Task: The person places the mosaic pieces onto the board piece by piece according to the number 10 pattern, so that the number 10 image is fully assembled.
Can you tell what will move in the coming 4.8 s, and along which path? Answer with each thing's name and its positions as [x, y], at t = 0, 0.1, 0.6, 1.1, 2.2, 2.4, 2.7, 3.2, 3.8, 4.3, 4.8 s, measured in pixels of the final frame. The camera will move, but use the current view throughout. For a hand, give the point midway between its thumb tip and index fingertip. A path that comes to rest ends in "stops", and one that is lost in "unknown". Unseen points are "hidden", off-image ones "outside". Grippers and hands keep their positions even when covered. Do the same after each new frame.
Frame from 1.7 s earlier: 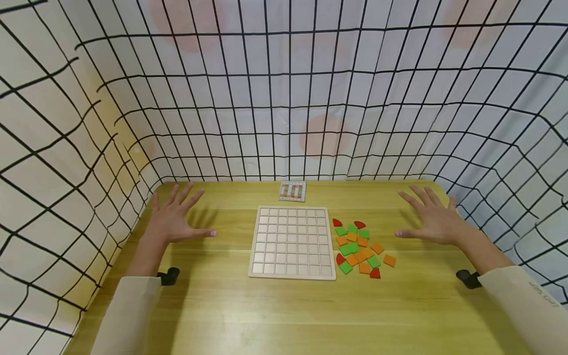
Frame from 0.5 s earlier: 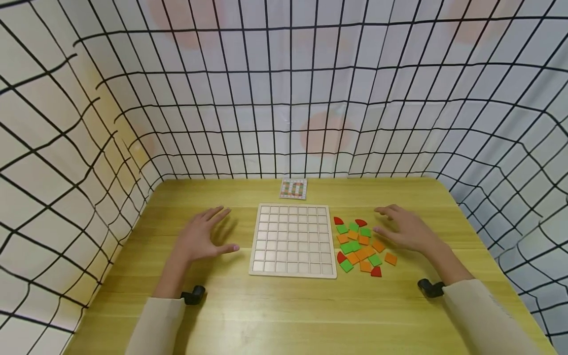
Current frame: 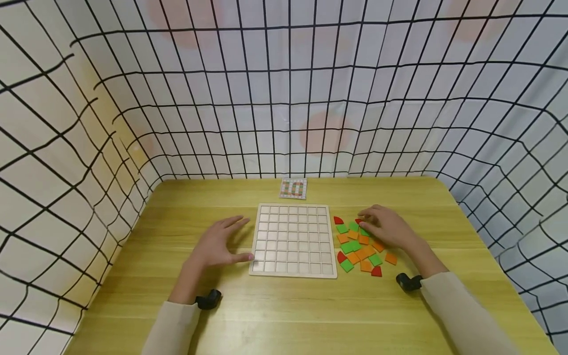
red quarter-circle mosaic piece: [359, 221] [359, 221] [363, 220] [362, 219] [338, 217] [331, 216] [322, 215] [314, 216] stops
left hand: [255, 237] [258, 239] [263, 248] stops
right hand: [363, 220] [363, 221] [365, 220] [365, 222] [340, 220] [333, 219] [323, 218] [316, 218] [313, 217] [318, 217] [343, 222]

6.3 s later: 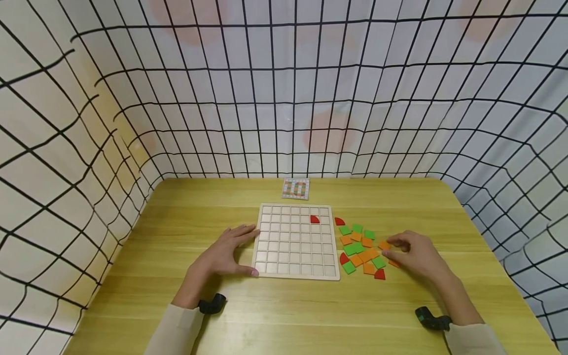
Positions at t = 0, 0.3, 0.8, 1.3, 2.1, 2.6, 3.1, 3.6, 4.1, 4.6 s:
orange square mosaic piece: [384, 246] [384, 245] [376, 235] [354, 224] [314, 219] [308, 218] stops
right hand: [387, 246] [388, 246] [380, 238] [357, 227] [319, 221] [313, 219] [310, 219] [317, 219] [340, 228] [350, 245]

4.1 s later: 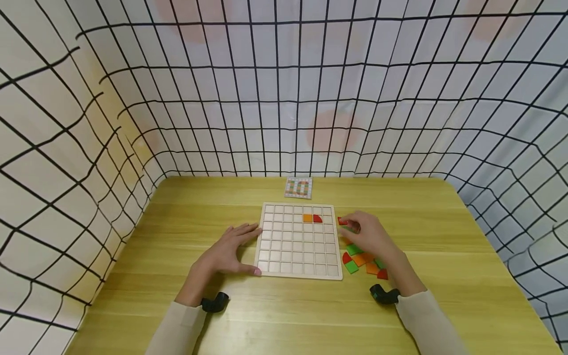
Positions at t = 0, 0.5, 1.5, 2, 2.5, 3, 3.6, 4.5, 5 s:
red quarter-circle mosaic piece: [342, 221] [342, 221] [342, 220] [342, 219] [345, 218] [346, 219] [330, 219] [303, 218] [299, 219]
right hand: [343, 227] [352, 245] [344, 222] [347, 221] [348, 219] [350, 220] [333, 222] [306, 219] [302, 218]

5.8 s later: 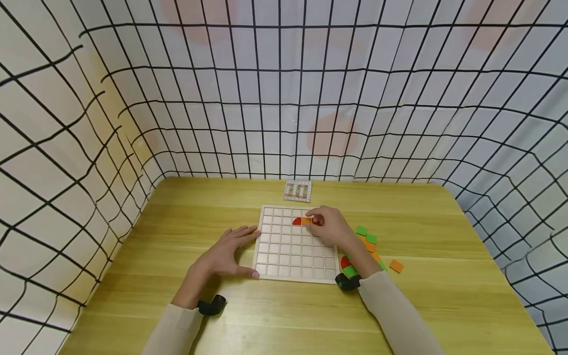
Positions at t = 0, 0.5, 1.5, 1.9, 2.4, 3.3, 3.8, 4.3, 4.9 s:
green square mosaic piece: [371, 239] [371, 238] [371, 238] [376, 237] [375, 237] [344, 228] [323, 228] [318, 231] [317, 230]
right hand: [309, 221] [332, 224] [375, 236] [380, 237] [380, 239] [347, 230] [328, 229] [322, 231] [321, 231]

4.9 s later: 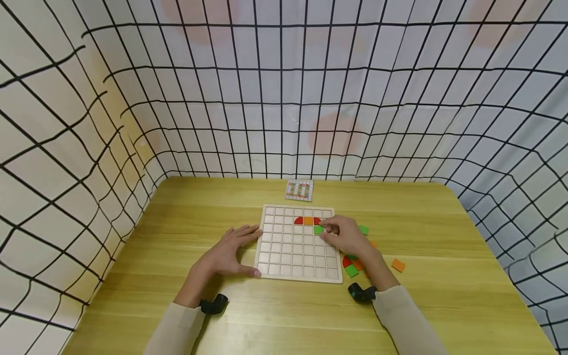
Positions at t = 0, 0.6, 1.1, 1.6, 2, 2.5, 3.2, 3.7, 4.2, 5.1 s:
green square mosaic piece: [364, 230] [364, 229] [364, 228] [372, 229] [372, 229] [371, 230] [340, 224] [309, 227] [301, 229] [298, 229]
right hand: [323, 230] [345, 227] [365, 227] [378, 228] [377, 230] [376, 230] [344, 226] [314, 229] [306, 230] [303, 229]

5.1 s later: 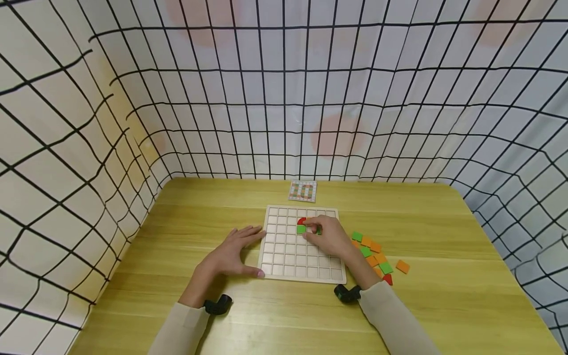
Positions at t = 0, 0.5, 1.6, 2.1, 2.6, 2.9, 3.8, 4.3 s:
orange square mosaic piece: [403, 266] [403, 266] hidden [404, 265] [404, 265] [401, 260] [354, 235] [329, 238]
right hand: [307, 230] [321, 231] [390, 252] [399, 262] [405, 265] [402, 260] [355, 237] [331, 237]

